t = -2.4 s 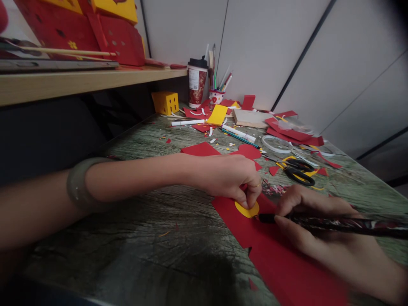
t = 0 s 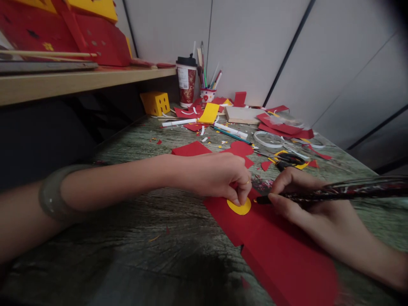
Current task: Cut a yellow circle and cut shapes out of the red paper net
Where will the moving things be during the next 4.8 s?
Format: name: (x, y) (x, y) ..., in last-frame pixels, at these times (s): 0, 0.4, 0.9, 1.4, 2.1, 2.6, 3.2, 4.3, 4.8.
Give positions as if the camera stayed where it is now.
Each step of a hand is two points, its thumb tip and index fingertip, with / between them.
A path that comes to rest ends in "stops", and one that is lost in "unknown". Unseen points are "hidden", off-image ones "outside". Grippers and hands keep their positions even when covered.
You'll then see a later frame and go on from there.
yellow paper circle: (239, 204) (239, 204) (239, 200) (238, 200) (222, 132) (217, 131) (270, 152) hidden hidden
red paper box net: (247, 221) (247, 221) (247, 221) (247, 221) (234, 198) (229, 201) (239, 203) (289, 145) (280, 159)
black patterned pen: (328, 194) (338, 196) (321, 227) (310, 220) (310, 220) (291, 218) (293, 215) (337, 187) (323, 188)
left hand: (238, 199)/(240, 206) (238, 198)/(240, 207) (241, 209)/(251, 189) (239, 208)/(244, 193) (221, 131)/(219, 131) (214, 131)/(212, 133) (257, 127)/(255, 126) (266, 157)/(260, 113) (257, 163)/(247, 117)
right hand: (272, 197)/(277, 203) (278, 187)/(276, 191) (276, 207)/(264, 183) (276, 215)/(262, 185) (269, 205)/(259, 181) (254, 224)/(253, 180) (261, 214)/(261, 178) (304, 168)/(318, 142) (297, 171)/(301, 150)

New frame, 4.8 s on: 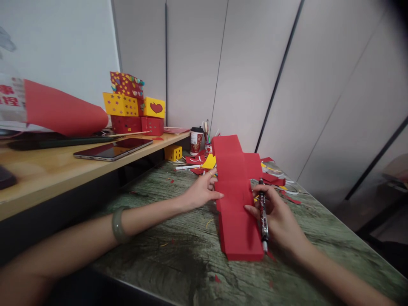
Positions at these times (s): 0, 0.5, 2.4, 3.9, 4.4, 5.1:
red paper box net: (237, 196) (223, 188) (222, 208) hidden hidden (219, 207)
black patterned pen: (263, 215) (282, 205) (266, 198) (237, 212) (238, 211) (241, 217)
left hand: (228, 198)/(225, 171) (216, 191)/(209, 161) (208, 220)/(215, 205) unknown
right hand: (249, 204)/(251, 192) (267, 191)/(266, 185) (256, 189)/(252, 188) (234, 222)/(228, 215) (235, 223)/(227, 213) (237, 223)/(228, 213)

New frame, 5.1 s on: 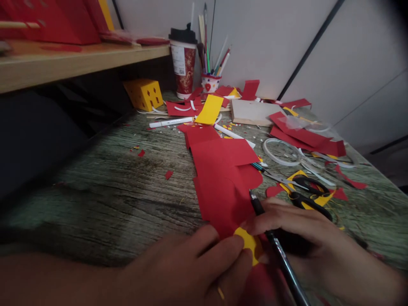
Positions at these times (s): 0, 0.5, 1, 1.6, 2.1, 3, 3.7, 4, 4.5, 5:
yellow paper circle: (247, 247) (247, 253) (249, 265) (249, 263) stops
black patterned pen: (277, 247) (275, 249) (279, 267) (278, 267) (363, 236) (338, 242) (334, 241) (333, 241) (328, 240) (328, 240)
left hand: (233, 266)/(248, 256) (234, 274)/(241, 266) outside/(252, 281) (238, 293)/(246, 277) (237, 301)/(238, 285) (231, 298)/(246, 281) (229, 294)/(244, 283) (231, 301)/(247, 284) (228, 293)/(244, 283) (229, 295)/(240, 285)
right hand: (264, 249)/(250, 238) (264, 257)/(249, 242) (267, 264)/(249, 247) (266, 262)/(251, 251) (300, 220)/(284, 234) (259, 227)/(281, 240) (258, 229)/(279, 241) (257, 228)/(279, 241) (257, 226)/(277, 237) (258, 223)/(278, 236)

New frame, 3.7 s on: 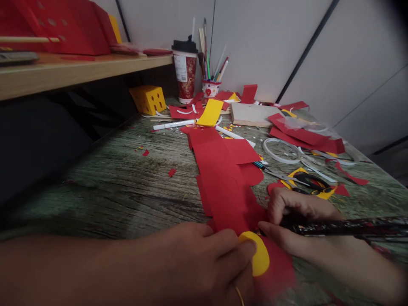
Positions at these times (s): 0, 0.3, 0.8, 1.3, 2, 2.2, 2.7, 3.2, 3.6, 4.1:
right hand: (260, 222)/(281, 232) (259, 221)/(281, 232) (259, 218)/(279, 228) (260, 215)/(281, 227) (258, 214)/(280, 226) (257, 214)/(277, 225) (259, 211)/(278, 224) (260, 209)/(280, 223) (260, 212)/(278, 224) (261, 212)/(282, 225)

